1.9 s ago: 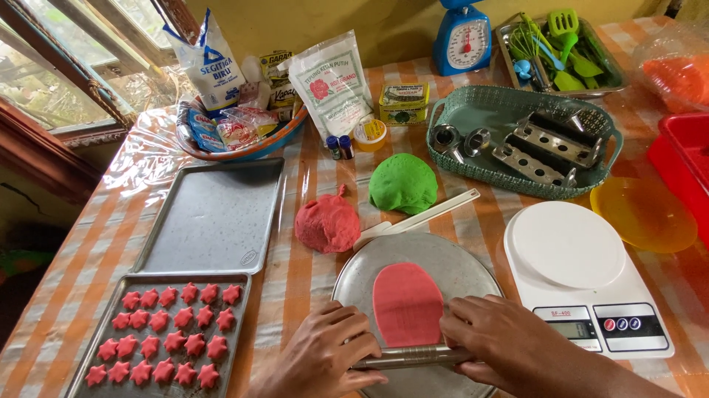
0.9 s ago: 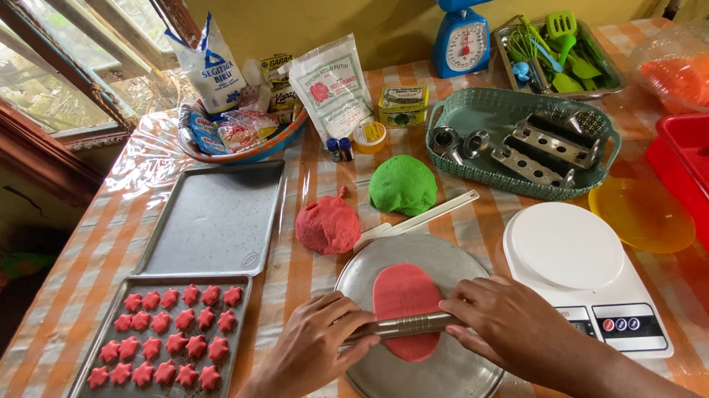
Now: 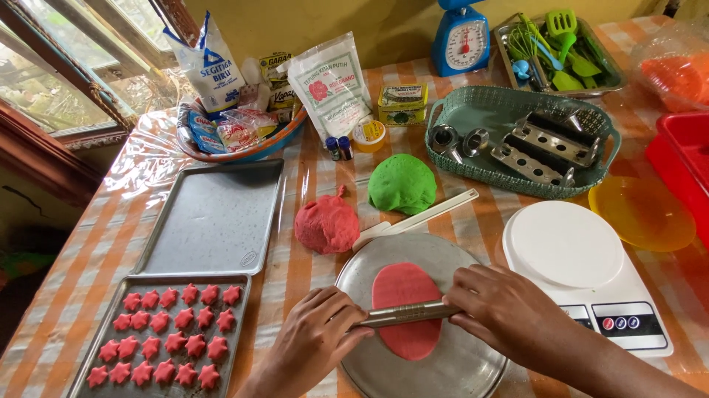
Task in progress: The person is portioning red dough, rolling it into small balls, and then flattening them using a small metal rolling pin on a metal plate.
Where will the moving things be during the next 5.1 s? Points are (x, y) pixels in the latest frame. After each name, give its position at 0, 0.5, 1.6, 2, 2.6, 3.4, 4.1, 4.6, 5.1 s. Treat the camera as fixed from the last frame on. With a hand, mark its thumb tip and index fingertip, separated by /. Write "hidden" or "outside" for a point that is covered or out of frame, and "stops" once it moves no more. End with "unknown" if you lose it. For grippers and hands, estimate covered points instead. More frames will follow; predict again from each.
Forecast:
small metal rolling pin: (405, 314) (405, 306) (401, 289) (399, 279) (401, 286) (399, 277) (414, 330) (408, 321) (407, 315)
left hand: (373, 331)/(363, 322) (370, 330)/(365, 309) (364, 308)/(359, 292) (356, 295)/(360, 278) (364, 306)/(361, 280) (355, 298)/(356, 277) (371, 353)/(365, 335) (374, 335)/(364, 324) (379, 332)/(368, 323)
right hand: (450, 323)/(447, 308) (449, 320)/(440, 295) (455, 297)/(438, 273) (460, 283)/(434, 260) (468, 287)/(437, 262) (471, 276)/(440, 258) (475, 337)/(461, 320) (460, 327)/(453, 309) (448, 321)/(446, 310)

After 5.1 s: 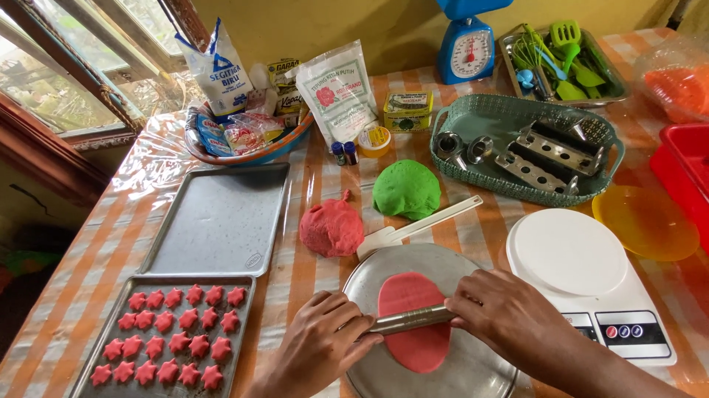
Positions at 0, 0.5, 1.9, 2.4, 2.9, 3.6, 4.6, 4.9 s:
small metal rolling pin: (411, 320) (412, 314) (406, 292) (403, 282) (403, 276) (402, 267) (413, 316) (414, 325)
left hand: (383, 335)/(373, 326) (384, 329)/(375, 321) (369, 308)/(366, 284) (362, 297)/(363, 274) (359, 291)/(360, 277) (350, 283)/(359, 262) (372, 329)/(371, 315) (380, 341)/(371, 330)
right hand: (452, 326)/(450, 315) (451, 322)/(444, 306) (457, 299)/(441, 275) (459, 288)/(440, 266) (467, 282)/(444, 262) (481, 273)/(441, 248) (460, 316)/(444, 304) (459, 327)/(458, 320)

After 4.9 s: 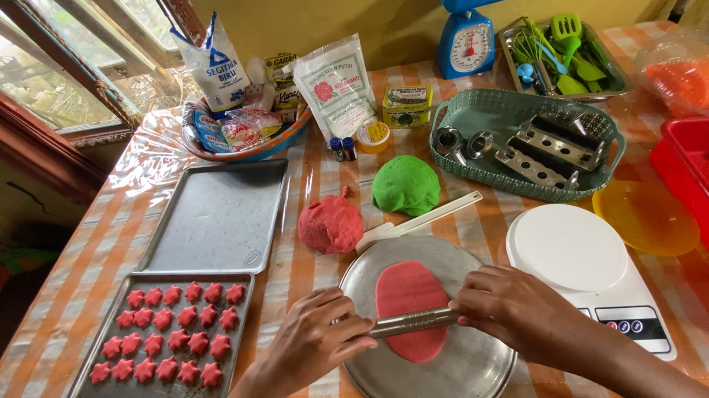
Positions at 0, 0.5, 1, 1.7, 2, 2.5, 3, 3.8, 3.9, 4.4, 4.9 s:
small metal rolling pin: (413, 322) (416, 327) (419, 339) (420, 348) (420, 351) (412, 336) (407, 325) (411, 312) (410, 307) (409, 302) (407, 296)
left hand: (378, 338)/(369, 327) (378, 338)/(371, 327) (385, 363)/(378, 346) (391, 373)/(393, 354) (394, 374)/(396, 359) (390, 358)/(383, 327) (387, 346)/(377, 317) (380, 330)/(365, 320) (377, 324)/(367, 314) (373, 317)/(364, 311) (369, 307)/(366, 303)
right hand: (458, 323)/(457, 316) (459, 329)/(440, 309) (460, 349)/(460, 337) (455, 355)/(460, 346) (458, 357)/(459, 343) (459, 345)/(444, 317) (460, 329)/(446, 307) (457, 317)/(453, 308) (456, 311)/(451, 302) (457, 309)/(448, 296) (478, 297)/(449, 289)

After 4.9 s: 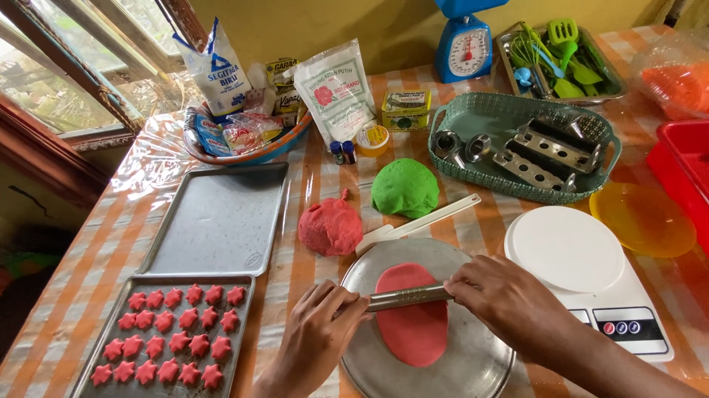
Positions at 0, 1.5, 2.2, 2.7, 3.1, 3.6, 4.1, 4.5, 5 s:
small metal rolling pin: (407, 296) (404, 267) (402, 257) (404, 273) (404, 276) (404, 282) (404, 290) (405, 298) (407, 308)
left hand: (369, 308)/(365, 303) (356, 286)/(357, 262) (336, 285)/(350, 252) (352, 291)/(357, 272) (346, 291)/(362, 273) (354, 295)/(365, 272) (359, 299)/(363, 277) (370, 313)/(363, 298) (372, 325)/(368, 310)
right hand: (477, 297)/(447, 290) (482, 266)/(446, 240) (490, 262)/(443, 233) (472, 274)/(452, 257) (477, 280)/(440, 260) (476, 283)/(439, 263) (459, 294)/(433, 269) (449, 305)/(438, 289) (452, 310)/(444, 303)

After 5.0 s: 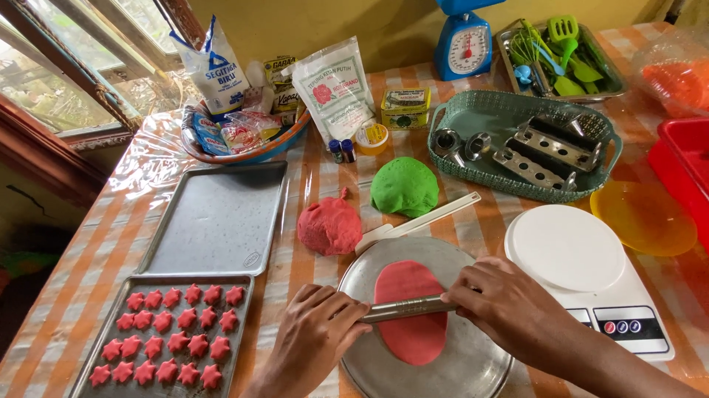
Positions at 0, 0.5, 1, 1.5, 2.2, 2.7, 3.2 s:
small metal rolling pin: (407, 308) (407, 316) (411, 324) (414, 331) (415, 336) (409, 346) (415, 360)
left hand: (371, 326)/(367, 310) (375, 333)/(368, 317) (382, 336)/(371, 327) (382, 340)/(377, 328) (383, 347)/(374, 336) (393, 367)/(380, 339) (396, 383)/(377, 361)
right hand: (452, 311)/(444, 303) (454, 323)/(444, 314) (454, 330)/(448, 321) (450, 339)/(441, 318) (456, 343)/(445, 327) (450, 356)/(440, 331) (461, 375)/(456, 354)

